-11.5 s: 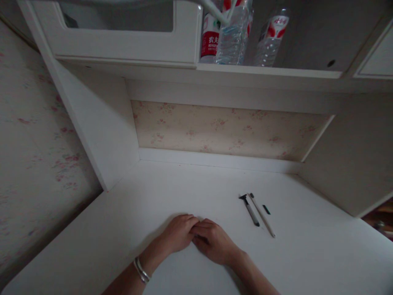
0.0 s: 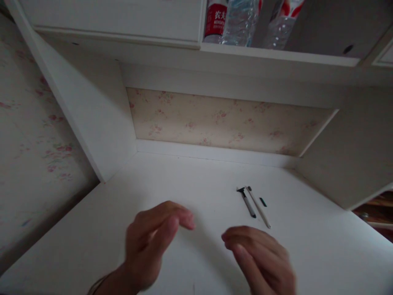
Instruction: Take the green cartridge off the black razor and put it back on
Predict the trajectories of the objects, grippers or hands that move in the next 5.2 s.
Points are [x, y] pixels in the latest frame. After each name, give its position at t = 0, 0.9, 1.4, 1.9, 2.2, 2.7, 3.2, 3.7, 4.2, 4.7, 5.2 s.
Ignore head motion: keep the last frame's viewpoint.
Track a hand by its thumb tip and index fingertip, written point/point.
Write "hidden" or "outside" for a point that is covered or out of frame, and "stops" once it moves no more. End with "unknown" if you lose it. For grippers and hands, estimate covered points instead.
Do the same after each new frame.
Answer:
black and gray razor: [247, 202] [247, 202] [215, 193] [189, 190] [183, 188] [150, 177] [149, 179] [147, 182] [148, 180] stops
white toothbrush with dark bristles: [259, 207] [259, 207] [259, 207] [259, 207] [259, 207] [258, 204] [234, 197] [171, 178] [157, 183] stops
left hand: [177, 210]/[187, 213] [197, 212]/[198, 219] [197, 210]/[199, 215] [190, 207]/[194, 202] [187, 199]/[189, 200] [151, 187]/[152, 189] [146, 188]/[147, 190] [147, 188]/[147, 184] [146, 189]/[149, 184] [146, 188]/[147, 184] [155, 188]/[157, 185]
right hand: [229, 238]/[226, 251] [250, 207]/[249, 206] [218, 198]/[216, 195] [190, 197]/[190, 194] [196, 193]/[195, 191] [259, 202]/[258, 197] [236, 203]/[233, 202] [173, 179]/[170, 178] [157, 188]/[153, 188] [168, 189]/[164, 185] [224, 194]/[220, 191]

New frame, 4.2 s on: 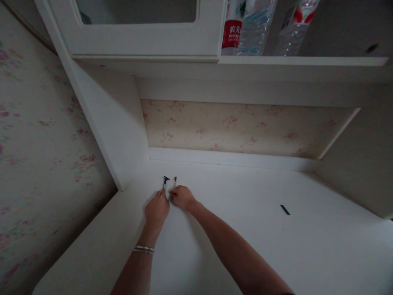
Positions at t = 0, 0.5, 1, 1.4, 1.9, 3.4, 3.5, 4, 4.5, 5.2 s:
small green razor cartridge: [285, 210] [285, 210] [285, 210] [284, 209] [282, 207] [214, 194] [198, 193] [177, 185] stops
left hand: [163, 196]/[165, 191] [163, 196]/[163, 192] [172, 196]/[174, 193] [173, 198]/[175, 194] [171, 198]/[173, 193] [171, 199]/[173, 193] [171, 198]/[174, 193] [170, 197]/[174, 190] [187, 197]/[190, 193] [223, 240]/[228, 233]
right hand: [174, 196]/[169, 195] [184, 196]/[180, 192] [243, 201]/[238, 198] [284, 208]/[282, 197] [282, 211]/[278, 199] [215, 199]/[214, 185] [199, 198]/[198, 184] [175, 190]/[175, 178] [192, 207]/[188, 203] [213, 253]/[205, 242]

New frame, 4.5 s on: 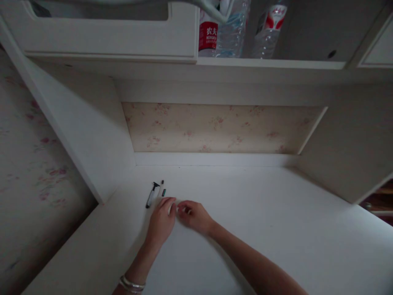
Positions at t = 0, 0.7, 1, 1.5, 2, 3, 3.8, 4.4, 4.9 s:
left hand: [175, 204]/[178, 200] [213, 247]/[218, 238] [210, 253]/[218, 240] stops
right hand: [181, 214]/[177, 211] [202, 264]/[195, 252] [203, 262]/[195, 250] [203, 263]/[195, 248] [202, 263]/[196, 253] [202, 264]/[196, 252] [202, 264]/[196, 252] [202, 264]/[195, 251] [202, 263]/[196, 255]

